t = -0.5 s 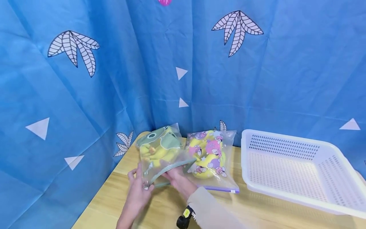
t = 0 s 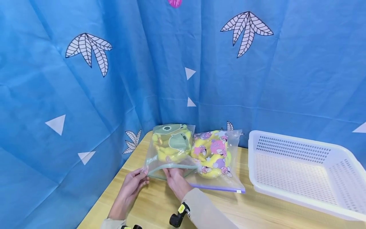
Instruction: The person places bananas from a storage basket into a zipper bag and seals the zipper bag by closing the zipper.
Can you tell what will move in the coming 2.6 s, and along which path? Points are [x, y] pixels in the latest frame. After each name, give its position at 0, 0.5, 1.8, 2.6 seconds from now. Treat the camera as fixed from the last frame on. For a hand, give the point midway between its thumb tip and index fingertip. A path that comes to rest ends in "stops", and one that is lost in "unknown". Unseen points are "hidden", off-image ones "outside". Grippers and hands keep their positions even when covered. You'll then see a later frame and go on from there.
yellow banana bunch: [171, 153] [165, 157] stops
left hand: [145, 171] [140, 173] [129, 174] unknown
right hand: [166, 160] [156, 177] [143, 182] unknown

